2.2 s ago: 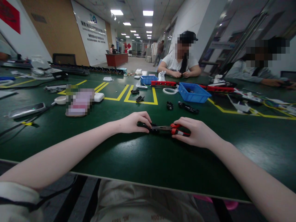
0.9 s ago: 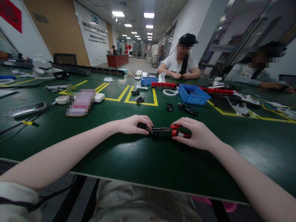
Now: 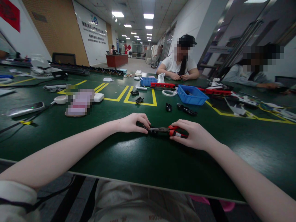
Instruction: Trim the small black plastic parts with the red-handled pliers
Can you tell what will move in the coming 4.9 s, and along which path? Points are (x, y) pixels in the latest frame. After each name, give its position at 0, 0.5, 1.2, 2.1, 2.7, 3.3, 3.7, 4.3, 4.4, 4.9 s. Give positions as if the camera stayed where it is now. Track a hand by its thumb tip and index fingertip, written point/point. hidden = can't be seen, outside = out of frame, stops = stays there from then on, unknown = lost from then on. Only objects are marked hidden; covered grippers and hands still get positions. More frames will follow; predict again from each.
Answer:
red-handled pliers: (170, 130) (171, 130) (170, 130) (169, 129) (172, 125) (169, 127) (166, 124) (166, 125) (166, 126) (169, 125)
right hand: (172, 137)/(171, 129) (173, 137)/(172, 127) (172, 137)/(171, 128) (172, 136)/(171, 126) (171, 131)/(169, 123) (167, 125)/(168, 125) (167, 118)/(165, 122) (167, 120)/(166, 123) (167, 120)/(166, 124) (170, 119)/(169, 123)

